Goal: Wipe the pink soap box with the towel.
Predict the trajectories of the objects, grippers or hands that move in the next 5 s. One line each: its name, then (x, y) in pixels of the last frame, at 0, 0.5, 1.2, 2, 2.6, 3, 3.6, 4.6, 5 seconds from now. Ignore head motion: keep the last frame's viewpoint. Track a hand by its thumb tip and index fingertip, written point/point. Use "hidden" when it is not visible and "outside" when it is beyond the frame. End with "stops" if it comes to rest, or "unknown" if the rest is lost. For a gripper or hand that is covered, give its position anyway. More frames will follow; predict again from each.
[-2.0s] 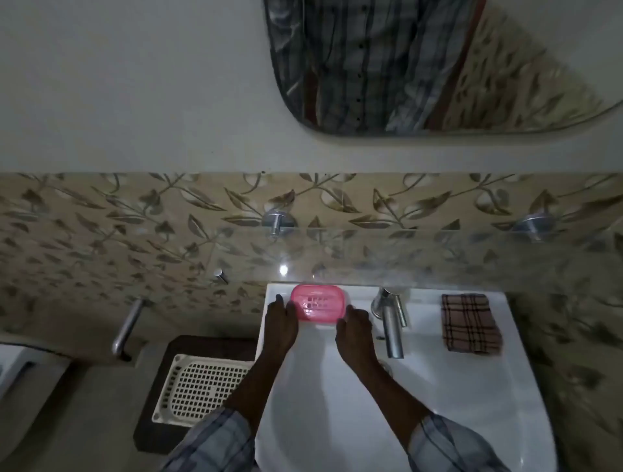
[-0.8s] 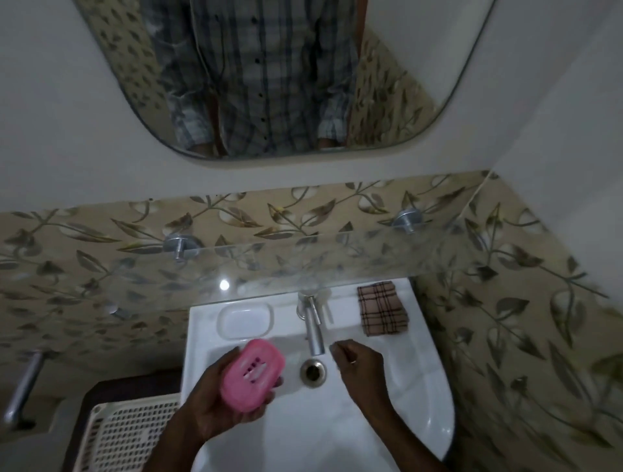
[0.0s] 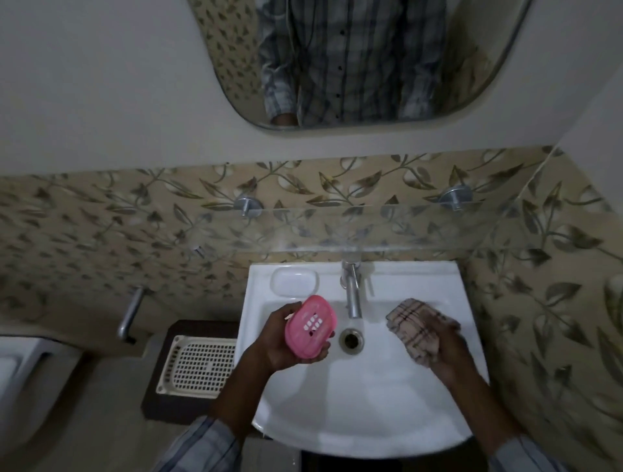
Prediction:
pink soap box: (311, 327) (323, 334) (317, 331) (308, 329) (306, 331) (307, 326) (305, 322) (301, 324) (306, 320)
plaid towel: (419, 329) (333, 335) (323, 319) (326, 324) (321, 329) (341, 320) (331, 341) (323, 336) (309, 323)
left hand: (306, 307)/(329, 325) (329, 305)/(350, 323) (337, 306)/(348, 317) (316, 303)/(336, 319) (322, 315)/(337, 319) (310, 305)/(329, 319) (306, 299)/(326, 313) (310, 300)/(333, 311) (308, 298)/(332, 308)
right hand: (413, 318)/(405, 314) (342, 334)/(331, 321) (330, 317)/(322, 306) (325, 333)/(309, 321) (332, 332)/(316, 323) (335, 327)/(323, 325) (331, 339)/(320, 335) (316, 312)/(329, 299) (325, 342)/(310, 321)

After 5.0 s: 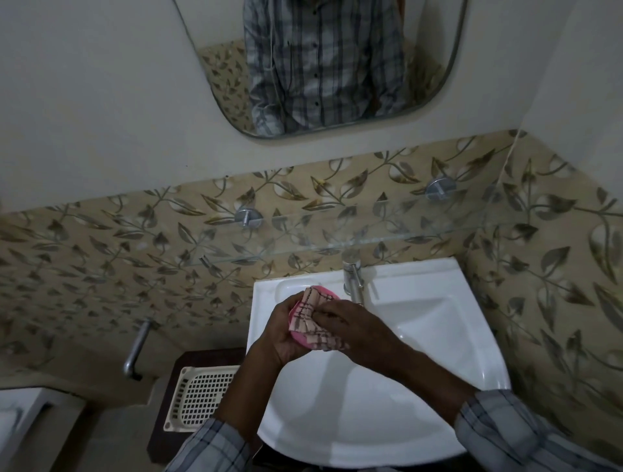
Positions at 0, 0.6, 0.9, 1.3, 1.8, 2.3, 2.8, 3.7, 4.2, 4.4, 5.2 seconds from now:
pink soap box: (311, 317) (307, 324) (304, 316) (303, 308) (301, 297) (295, 287) (306, 315) (300, 320) (306, 312) (301, 291) (304, 308)
plaid towel: (315, 320) (328, 315) (320, 310) (305, 327) (316, 342) (320, 328) (326, 306) (308, 338) (322, 305) (309, 333) (308, 311)
left hand: (312, 295)/(337, 304) (304, 301)/(324, 313) (296, 292)/(318, 306) (294, 289)/(315, 302) (291, 292)/(308, 299) (294, 289)/(295, 284) (278, 291)/(293, 291) (298, 294)/(324, 314) (293, 284)/(317, 292) (294, 286)/(317, 299) (295, 286)/(322, 301)
right hand: (333, 337)/(316, 316) (341, 327)/(324, 323) (336, 330)/(315, 320) (326, 329)/(306, 318) (307, 321)/(301, 309) (310, 302)/(306, 305) (306, 315)/(323, 312) (332, 334)/(311, 335) (308, 280)/(311, 286) (294, 311)/(293, 305) (320, 332)/(301, 313)

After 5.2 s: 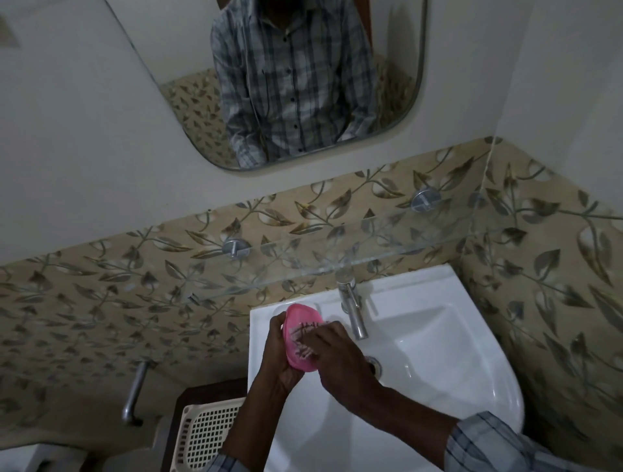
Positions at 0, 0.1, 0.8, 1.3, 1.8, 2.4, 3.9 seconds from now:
pink soap box: (302, 336) (303, 338) (304, 337) (309, 332) (311, 354) (299, 332) (287, 341)
plaid towel: (306, 340) (307, 347) (322, 331) (306, 297) (292, 316) (328, 371) (301, 356)
left hand: (290, 314)/(319, 326) (294, 318)/(323, 331) (296, 313)/(322, 325) (298, 307)/(318, 315) (303, 313)/(327, 318) (279, 308)/(302, 316) (275, 320)/(306, 329)
right hand: (320, 361)/(299, 344) (333, 345)/(309, 338) (339, 330)/(318, 330) (318, 312)/(303, 300) (318, 331)/(291, 310) (318, 341)/(313, 349) (322, 346)/(299, 338)

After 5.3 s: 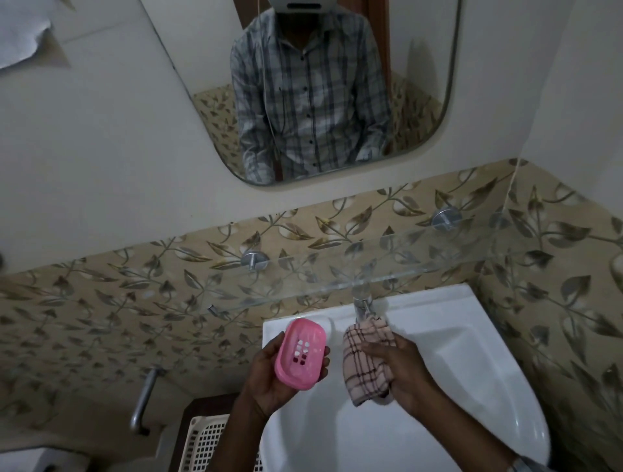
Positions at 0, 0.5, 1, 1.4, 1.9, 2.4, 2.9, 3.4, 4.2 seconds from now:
pink soap box: (301, 353) (314, 363) (318, 364) (319, 359) (321, 347) (311, 341) (302, 334) (308, 342) (317, 355)
plaid towel: (368, 359) (328, 368) (329, 374) (359, 336) (319, 379) (329, 380) (311, 361) (330, 364) (335, 360)
left hand: (300, 339)/(322, 346) (321, 347)/(340, 353) (313, 344)/(336, 353) (316, 339)/(337, 347) (305, 335)/(326, 342) (301, 337)/(325, 342) (289, 330)/(315, 331) (304, 343)/(329, 339) (301, 341)/(331, 342)
right hand: (361, 351)/(358, 335) (333, 379)/(321, 379) (338, 375)/(330, 377) (349, 377)/(344, 372) (328, 384)/(321, 373) (324, 360)/(319, 347) (323, 365)/(315, 354) (305, 375)/(319, 354) (353, 371)/(330, 364)

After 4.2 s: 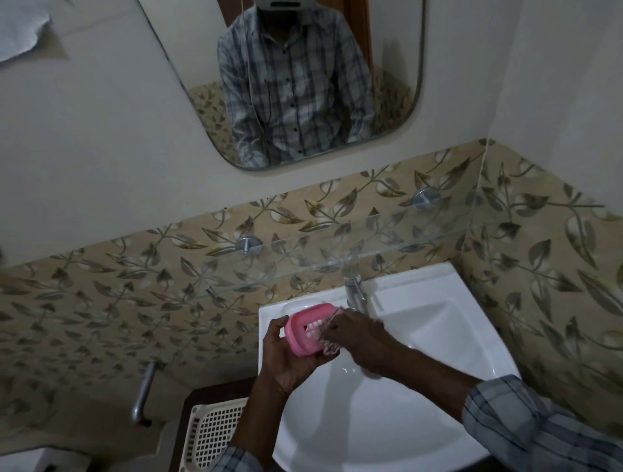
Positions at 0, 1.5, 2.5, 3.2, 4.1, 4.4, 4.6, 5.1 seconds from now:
pink soap box: (311, 329) (302, 316) (313, 327) (310, 347) (307, 333) (311, 347) (307, 328) (312, 322)
plaid towel: (328, 332) (344, 311) (327, 329) (325, 321) (323, 338) (326, 354) (320, 334) (310, 339)
left hand: (296, 316)/(324, 318) (284, 313)/(305, 306) (301, 327)/(327, 319) (312, 321)/(325, 315) (308, 320)/(330, 325) (314, 332)/(334, 335) (307, 312)/(329, 318) (303, 311)/(331, 319)
right hand: (345, 342)/(323, 336) (340, 296)/(334, 290) (336, 360)/(319, 327) (336, 314)/(338, 299) (337, 351)/(318, 323) (332, 344)/(318, 335) (335, 342)/(314, 322) (318, 354)/(306, 333)

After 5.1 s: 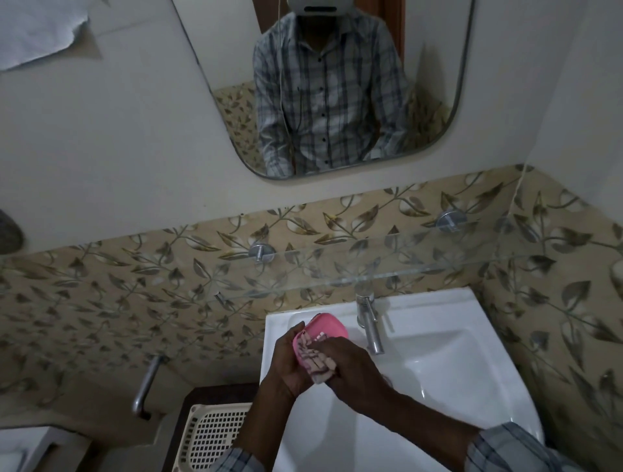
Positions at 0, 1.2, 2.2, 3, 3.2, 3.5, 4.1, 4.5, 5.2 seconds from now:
pink soap box: (319, 339) (322, 339) (319, 344) (330, 346) (322, 350) (340, 332) (328, 360) (332, 357) (339, 352)
plaid towel: (316, 358) (343, 345) (335, 347) (331, 350) (344, 359) (320, 360) (344, 342) (324, 365) (351, 322)
left hand: (311, 326)/(339, 337) (324, 348)/(315, 317) (293, 326)/(344, 341) (327, 333)/(352, 342) (312, 336)/(344, 346) (323, 329)/(347, 337) (333, 348)/(339, 361) (332, 357)/(335, 359) (339, 327)/(338, 341)
right hand: (323, 374)/(312, 351) (316, 339)/(320, 335) (332, 361)/(331, 346) (338, 366)/(333, 340) (349, 351)/(338, 347) (329, 353)/(315, 346) (340, 348)/(335, 314) (337, 352)/(321, 329) (343, 325)/(337, 305)

